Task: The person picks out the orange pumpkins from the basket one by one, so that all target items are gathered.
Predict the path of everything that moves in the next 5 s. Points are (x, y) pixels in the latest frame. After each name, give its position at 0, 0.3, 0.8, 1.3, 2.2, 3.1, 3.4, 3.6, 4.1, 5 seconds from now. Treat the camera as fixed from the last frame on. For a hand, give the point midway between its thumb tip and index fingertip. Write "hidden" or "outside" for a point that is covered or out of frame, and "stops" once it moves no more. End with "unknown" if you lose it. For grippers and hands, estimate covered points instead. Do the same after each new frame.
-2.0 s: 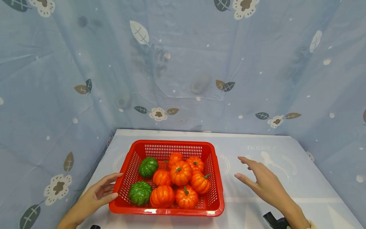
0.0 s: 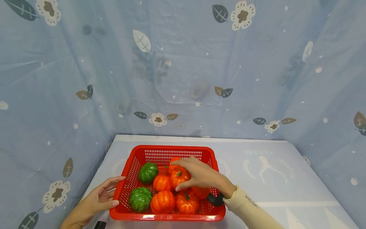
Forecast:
orange pumpkin: (181, 177) (181, 178) (181, 176) (184, 172) (195, 164) (221, 154) (228, 152) (232, 153) (237, 154) (238, 154)
right hand: (171, 177) (173, 180) (174, 177) (176, 172) (189, 163) (216, 153) (224, 152) (228, 152) (233, 153) (235, 152)

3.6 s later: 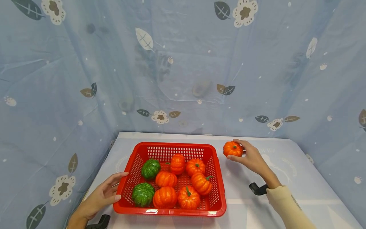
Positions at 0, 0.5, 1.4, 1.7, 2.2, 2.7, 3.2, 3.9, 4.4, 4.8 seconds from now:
right hand: (229, 149) (235, 150) (237, 150) (237, 148) (235, 143) (219, 143) (197, 150) (173, 160) (171, 161) (169, 161)

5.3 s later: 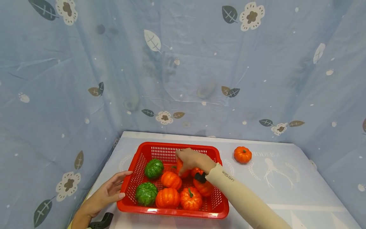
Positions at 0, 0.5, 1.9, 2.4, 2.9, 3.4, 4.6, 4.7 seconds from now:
orange pumpkin: (183, 167) (182, 163) (192, 150) (203, 148) (217, 146) (233, 149) (264, 155) (264, 156)
right hand: (176, 169) (176, 163) (189, 149) (200, 147) (215, 147) (232, 150) (264, 155) (265, 155)

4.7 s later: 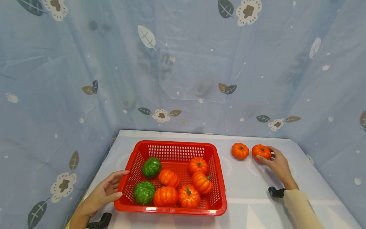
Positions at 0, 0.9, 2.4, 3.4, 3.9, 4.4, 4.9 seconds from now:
orange pumpkin: (169, 179) (169, 179) (169, 179) (168, 177) (174, 175) (178, 176) (176, 167)
right hand: (262, 151) (262, 145) (184, 154) (164, 182) (170, 177) (173, 177) (171, 168)

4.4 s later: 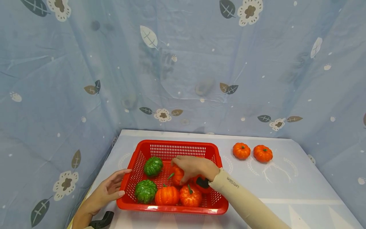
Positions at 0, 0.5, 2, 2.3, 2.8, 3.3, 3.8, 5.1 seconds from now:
orange pumpkin: (179, 175) (178, 167) (209, 154) (217, 153) (231, 155) (246, 157) (266, 161) (284, 156)
right hand: (174, 176) (172, 167) (206, 153) (215, 152) (230, 153) (244, 156) (265, 160) (287, 155)

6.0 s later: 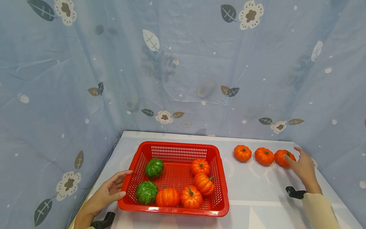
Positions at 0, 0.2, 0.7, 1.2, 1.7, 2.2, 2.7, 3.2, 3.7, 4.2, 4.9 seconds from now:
orange pumpkin: (168, 197) (168, 197) (168, 197) (168, 197) (168, 197) (168, 197) (168, 197) (168, 198) (168, 197) (168, 186) (173, 174)
right hand: (290, 152) (284, 146) (257, 138) (227, 140) (200, 149) (181, 163) (168, 180) (166, 194) (164, 197) (163, 187) (169, 175)

